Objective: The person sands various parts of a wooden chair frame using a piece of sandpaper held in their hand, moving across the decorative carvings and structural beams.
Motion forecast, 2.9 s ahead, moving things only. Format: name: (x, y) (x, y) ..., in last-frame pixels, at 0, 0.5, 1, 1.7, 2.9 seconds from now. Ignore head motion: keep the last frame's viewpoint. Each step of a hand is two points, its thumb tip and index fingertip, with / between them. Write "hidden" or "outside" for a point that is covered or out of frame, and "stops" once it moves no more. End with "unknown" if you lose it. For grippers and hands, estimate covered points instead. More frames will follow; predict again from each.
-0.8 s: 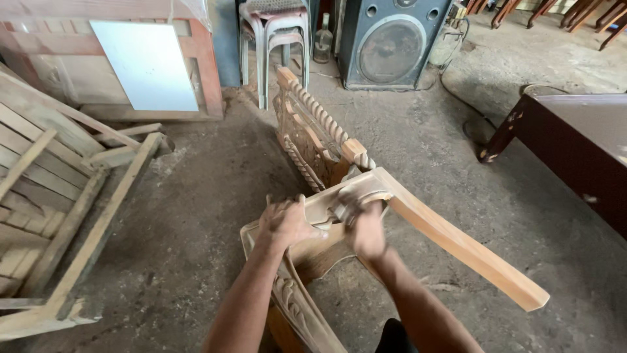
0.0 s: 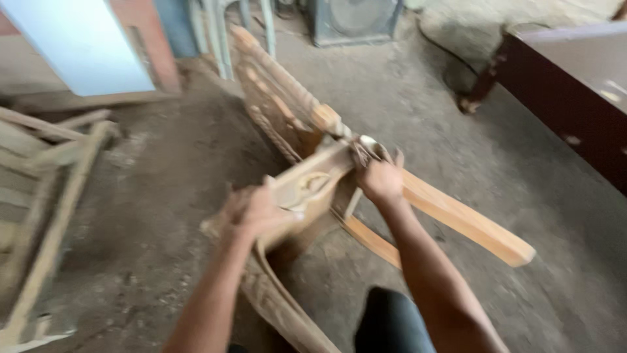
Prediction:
carved wooden chair frame: (318, 186) (321, 181) (321, 188) (320, 174) (323, 167)
piece of sandpaper: (367, 149) (517, 234) (492, 256) (482, 216) (361, 131)
left hand: (303, 220)/(269, 185) (293, 218)/(261, 195) (295, 221)/(261, 192) (289, 216)/(258, 194) (307, 192)/(275, 174)
right hand: (354, 157)/(352, 140) (503, 251)/(498, 221) (504, 274)/(471, 258) (465, 214)/(471, 203) (358, 118)/(363, 141)

